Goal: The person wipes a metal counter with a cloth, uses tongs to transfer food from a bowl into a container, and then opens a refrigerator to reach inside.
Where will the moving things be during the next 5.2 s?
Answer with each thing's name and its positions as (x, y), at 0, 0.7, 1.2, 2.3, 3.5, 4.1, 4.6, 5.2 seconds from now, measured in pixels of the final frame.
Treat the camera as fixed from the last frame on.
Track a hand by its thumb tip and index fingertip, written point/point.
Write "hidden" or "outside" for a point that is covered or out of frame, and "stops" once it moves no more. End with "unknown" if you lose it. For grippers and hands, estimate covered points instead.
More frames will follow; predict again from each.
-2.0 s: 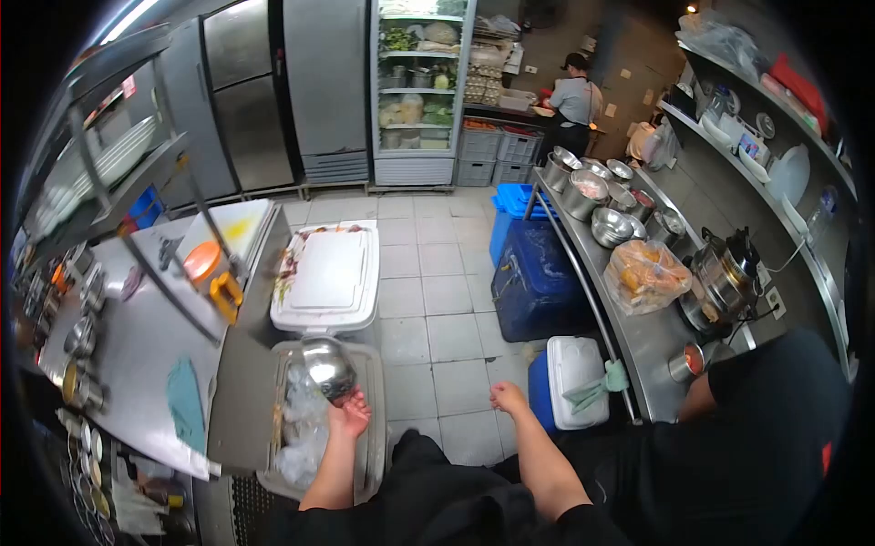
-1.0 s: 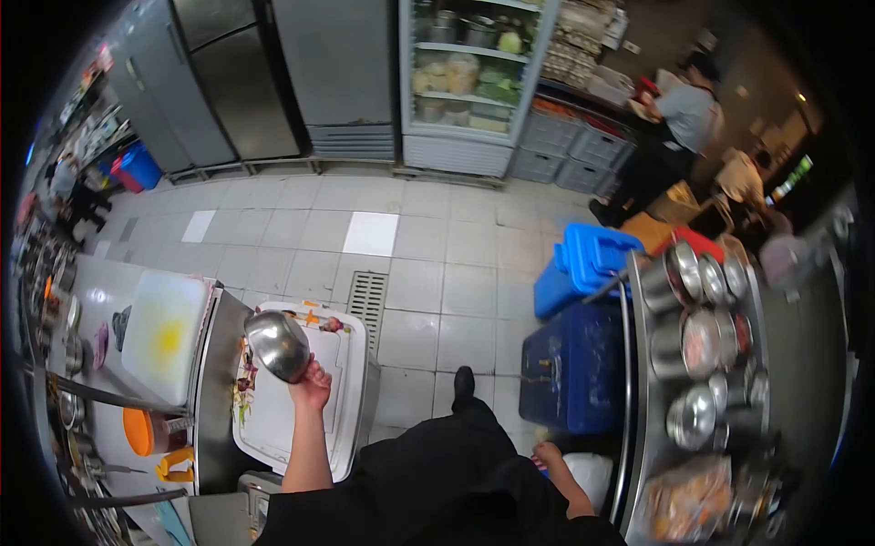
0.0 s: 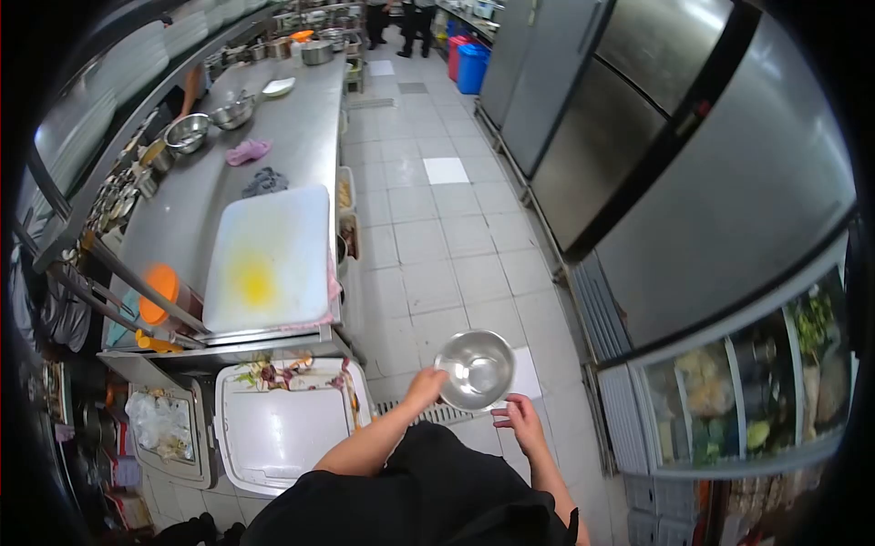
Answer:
empty steel bowl: (474, 370) (499, 219) (501, 207) (378, 18) (331, 13) stops
left hand: (444, 371)/(447, 375) (412, 245)/(413, 249) (377, 249)/(376, 258) (371, 157)/(371, 164) (390, 123)/(388, 129) (395, 130)/(397, 135) (412, 155)/(418, 159) (411, 164)/(414, 172)
right hand: (506, 403)/(505, 397) (516, 236)/(517, 238) (515, 215)/(517, 220) (384, 48)/(383, 50) (370, 92)/(371, 95) (366, 93)/(365, 98) (368, 101)/(364, 106) (326, 28)/(317, 28)

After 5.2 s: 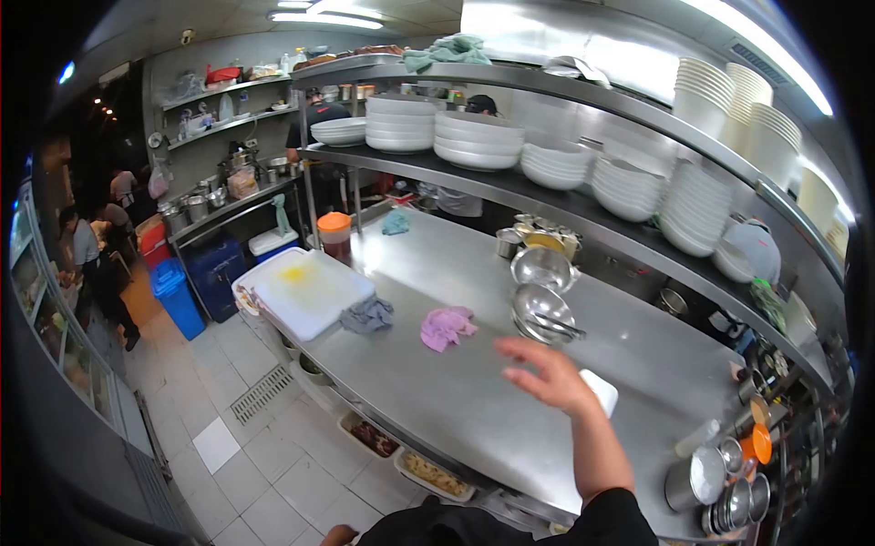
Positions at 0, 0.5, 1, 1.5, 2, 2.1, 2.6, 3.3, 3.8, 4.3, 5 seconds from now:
pale green towel: (448, 53) (448, 53) (448, 53) (393, 70) (346, 285) (352, 293) (368, 313) (346, 354) (333, 280) (373, 303) (328, 302)
left hand: (360, 529)/(355, 528) (304, 498)/(302, 503) (264, 424)/(264, 429) (264, 301)/(268, 299) (350, 271)/(366, 271) (360, 287)/(375, 288) (363, 313)/(370, 306) (365, 316)/(387, 321) (333, 262)/(355, 260) (361, 286)/(386, 296) (342, 327)/(355, 323)
right hand: (510, 372)/(503, 343) (444, 99)/(444, 66) (413, 21)/outside (388, 50)/(417, 38) (333, 289)/(356, 272) (338, 286)/(362, 272) (403, 298)/(409, 299) (338, 288)/(341, 280) (336, 309)/(333, 286) (372, 281)/(386, 270) (331, 312)/(332, 295)

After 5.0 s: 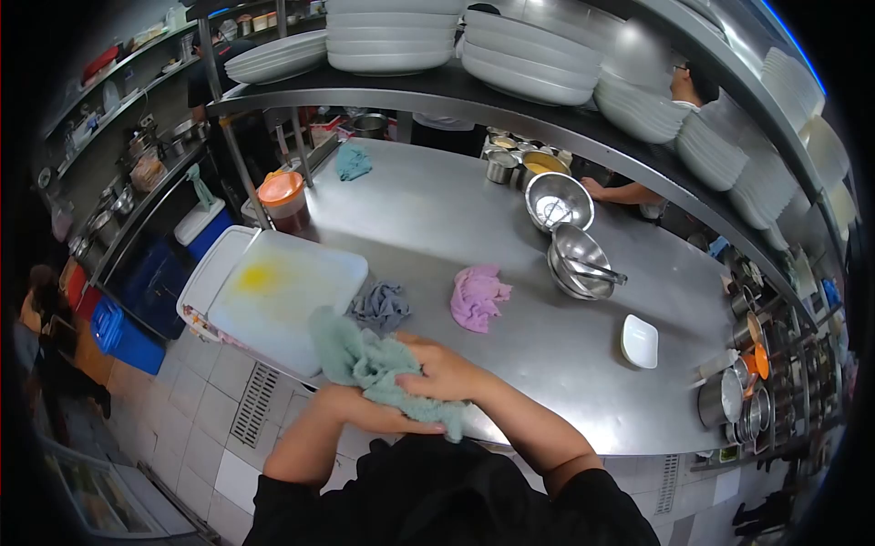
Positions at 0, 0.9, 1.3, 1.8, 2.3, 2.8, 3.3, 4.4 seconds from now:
pale green towel: (376, 369) (502, 325) (632, 196) outside hidden hidden hidden hidden
steel bowl with whisk: (559, 202) (559, 202) (559, 202) (559, 202) (559, 202) (554, 220) (516, 202) (500, 188)
stacked steel bowls with tongs: (581, 262) (581, 262) (581, 262) (581, 262) (581, 262) (581, 262) (581, 262) (575, 225)
left hand: (434, 413)/(441, 391) (505, 369)/(491, 307) (630, 201)/(619, 124) unknown
right hand: (393, 387)/(375, 353) (520, 315)/(511, 294) (629, 350)/(639, 307) (557, 383)/(556, 375) (584, 398)/(577, 396) stops

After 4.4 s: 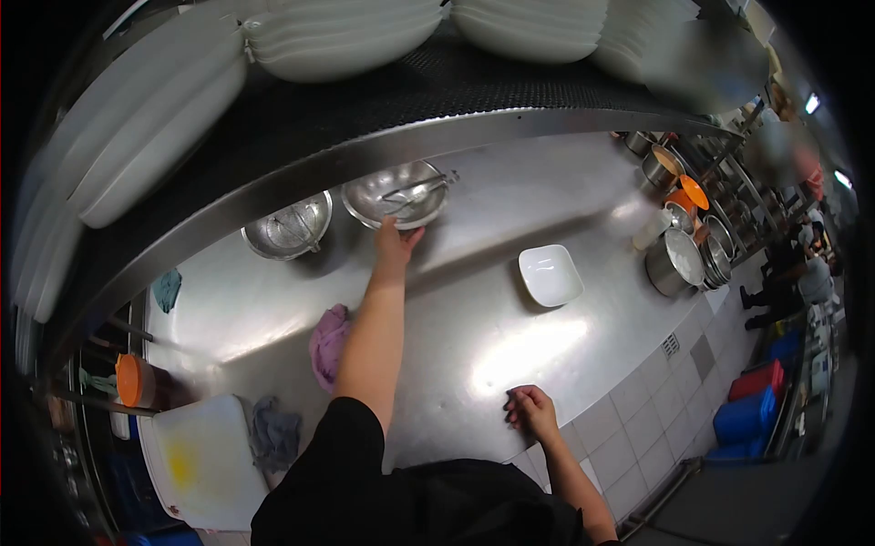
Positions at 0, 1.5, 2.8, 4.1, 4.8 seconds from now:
stacked steel bowls with tongs: (395, 195) (365, 182) stops
pink cloth: (330, 347) (476, 292) (451, 321) hidden (639, 271)
left hand: (394, 209)/(400, 204) (477, 301)/(484, 288) (469, 322)/(444, 306) (435, 154)/(422, 146) (638, 287)/(639, 269)
right hand: (521, 390)/(513, 391) (558, 413)/(550, 412) (633, 335)/(636, 325) (637, 332)/(639, 320) (643, 337)/(646, 326)

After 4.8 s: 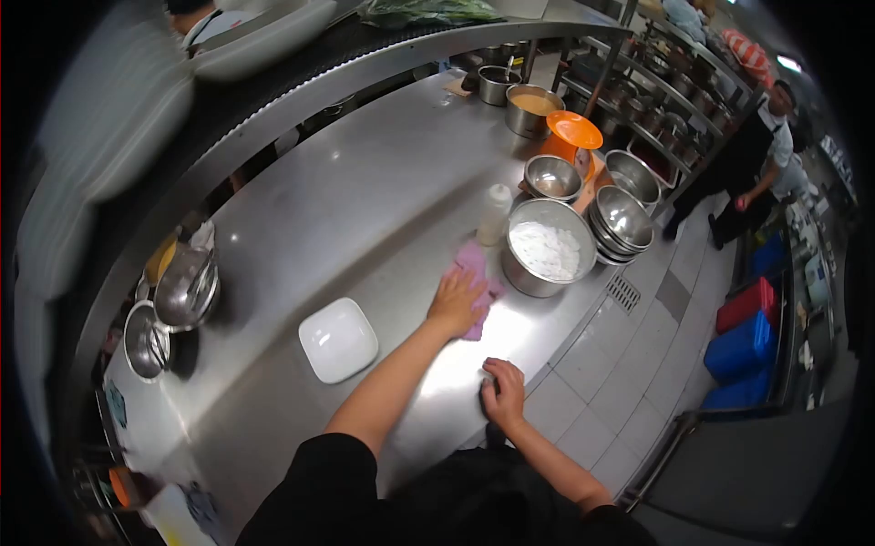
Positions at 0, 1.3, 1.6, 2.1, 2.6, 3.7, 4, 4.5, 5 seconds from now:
pink cloth: (473, 287) (374, 428) (320, 499) (261, 507) (457, 429) (641, 356) (657, 303) (655, 257) (632, 234)
left hand: (483, 306)/(483, 278) (382, 436)/(384, 424) (323, 511)/(317, 501) (279, 512)/(260, 503) (455, 459)/(460, 443) (647, 343)/(644, 335) (643, 297)/(635, 296) (655, 245)/(650, 250) (647, 239)/(636, 249)
right hand: (488, 380)/(487, 367) (462, 393)/(458, 389) (466, 390)/(462, 388) (466, 392)/(463, 387) (532, 456)/(532, 457) (641, 362)/(641, 357) (677, 298)/(676, 297) (659, 255)/(657, 250) (636, 230)/(632, 229)

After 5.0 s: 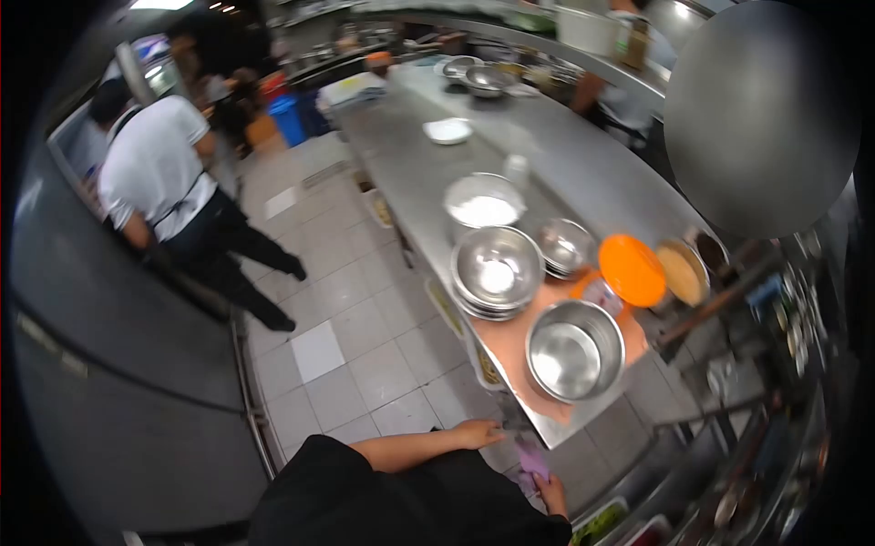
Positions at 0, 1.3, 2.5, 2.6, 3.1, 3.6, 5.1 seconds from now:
pink cloth: (530, 467) (674, 395) (726, 191) (713, 183) (657, 222) (652, 235) (631, 191)
left hand: (505, 432)/(499, 425) (527, 466)/(514, 472) (614, 418)/(612, 429) (619, 416)/(616, 425) (667, 399)/(664, 406) (728, 459)/(724, 484) (672, 378)/(667, 385)
right hand: (534, 472)/(539, 474) (686, 377)/(681, 388) (734, 173)/(728, 174) (718, 163)/(713, 164) (658, 224)/(647, 208) (647, 241)/(631, 236) (628, 193)/(621, 183)

